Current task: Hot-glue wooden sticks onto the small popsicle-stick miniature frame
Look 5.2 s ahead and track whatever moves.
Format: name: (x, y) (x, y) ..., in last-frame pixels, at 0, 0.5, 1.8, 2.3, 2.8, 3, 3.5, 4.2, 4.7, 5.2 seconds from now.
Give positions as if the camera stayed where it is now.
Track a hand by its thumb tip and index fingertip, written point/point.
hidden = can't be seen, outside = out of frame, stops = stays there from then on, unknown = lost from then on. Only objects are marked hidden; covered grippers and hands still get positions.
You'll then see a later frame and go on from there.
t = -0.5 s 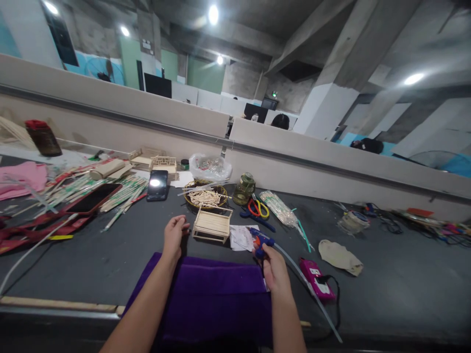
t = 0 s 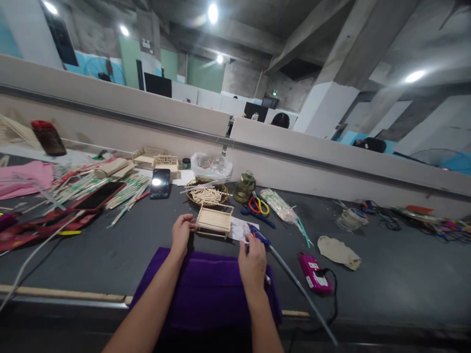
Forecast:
left hand: (192, 222)/(192, 218) (198, 230)/(197, 218) (205, 223)/(200, 215) stops
right hand: (245, 243)/(246, 236) (243, 242)/(241, 239) (231, 231)/(229, 228) (231, 230)/(236, 219) (230, 231)/(234, 220) (231, 231)/(236, 219) (230, 232)/(238, 216) (230, 232)/(234, 220) (230, 232)/(237, 216) (230, 233)/(237, 216)

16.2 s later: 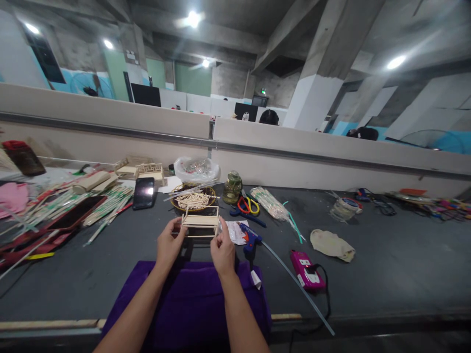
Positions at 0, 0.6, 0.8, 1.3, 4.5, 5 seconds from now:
miniature wooden stick frame: (201, 223) (201, 223) (200, 223) (200, 225) (202, 232) (202, 232)
left hand: (187, 226)/(184, 219) (187, 227)/(183, 219) (186, 227)/(183, 220) (185, 229)/(184, 221) (174, 225)/(175, 224) (174, 226)/(175, 225)

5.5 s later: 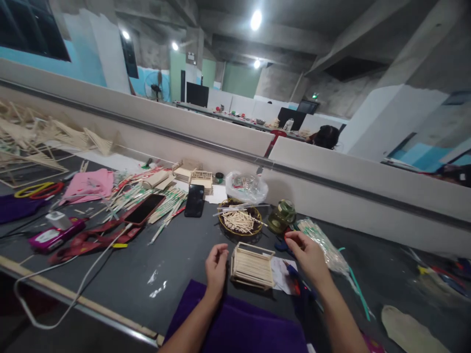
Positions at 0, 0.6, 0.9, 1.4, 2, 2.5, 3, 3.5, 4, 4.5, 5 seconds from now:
short wooden stick: hidden hidden hidden (248, 221) (239, 267) (237, 271) (234, 261) stops
left hand: (227, 252)/(227, 248) (224, 253)/(225, 245) (225, 252)/(226, 245) (227, 248)/(227, 246) (233, 252)/(234, 258) (238, 254)/(240, 260) (235, 250)/(236, 259) (234, 249)/(235, 259) stops
right hand: (287, 239)/(285, 237) (252, 222)/(252, 224) (242, 222)/(243, 218) (245, 223)/(248, 230) (236, 263)/(243, 272) (236, 266)/(241, 273) (254, 242)/(253, 249) (244, 223)/(247, 219) (243, 256)/(249, 263) (238, 260)/(246, 266) (236, 258)/(244, 264)

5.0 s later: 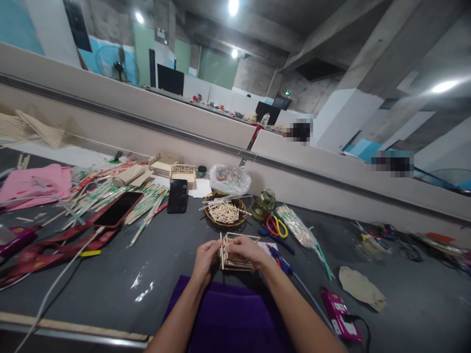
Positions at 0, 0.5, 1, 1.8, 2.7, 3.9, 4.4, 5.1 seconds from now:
right hand: (226, 249)/(233, 254) (226, 248)/(234, 254) (227, 249)/(234, 253) (227, 249)/(233, 253) (226, 249)/(234, 253) (242, 231)/(243, 237) (221, 205)/(220, 199) (218, 202)/(219, 197)

